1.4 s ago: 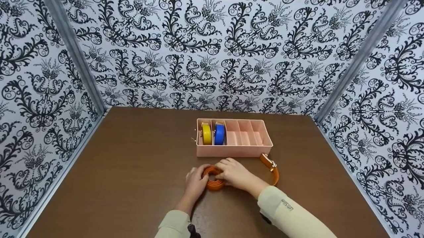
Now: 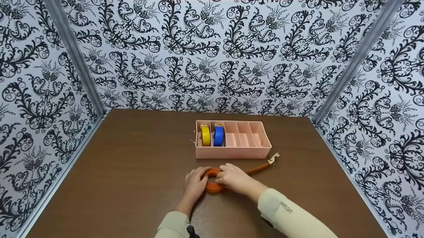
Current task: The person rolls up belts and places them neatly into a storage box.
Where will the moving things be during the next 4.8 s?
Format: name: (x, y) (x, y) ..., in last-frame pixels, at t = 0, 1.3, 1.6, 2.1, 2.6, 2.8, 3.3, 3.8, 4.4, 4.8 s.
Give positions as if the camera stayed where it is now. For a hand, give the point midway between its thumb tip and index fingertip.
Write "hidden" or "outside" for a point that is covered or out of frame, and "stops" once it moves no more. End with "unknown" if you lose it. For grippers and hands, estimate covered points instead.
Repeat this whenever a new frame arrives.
right hand: (219, 185) (219, 190) (220, 186) (215, 190) (216, 192) (218, 190) (219, 191) stops

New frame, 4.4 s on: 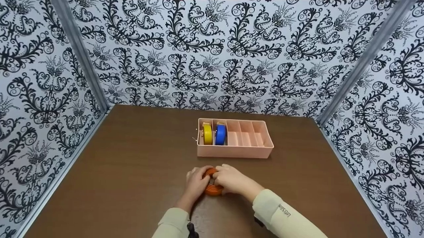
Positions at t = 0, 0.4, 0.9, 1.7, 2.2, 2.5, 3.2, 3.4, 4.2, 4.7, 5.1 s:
orange belt: (213, 182) (212, 181) (212, 181) (213, 182) (221, 193) (224, 186) (225, 154) (230, 147) (238, 132) (237, 131) (234, 132)
left hand: (213, 172) (212, 171) (212, 173) (213, 175) (220, 195) (220, 189) (225, 163) (229, 160) (214, 140) (207, 136) (205, 138)
right hand: (220, 193) (217, 193) (217, 193) (219, 194) (228, 201) (229, 191) (228, 160) (229, 155) (240, 137) (240, 134) (235, 132)

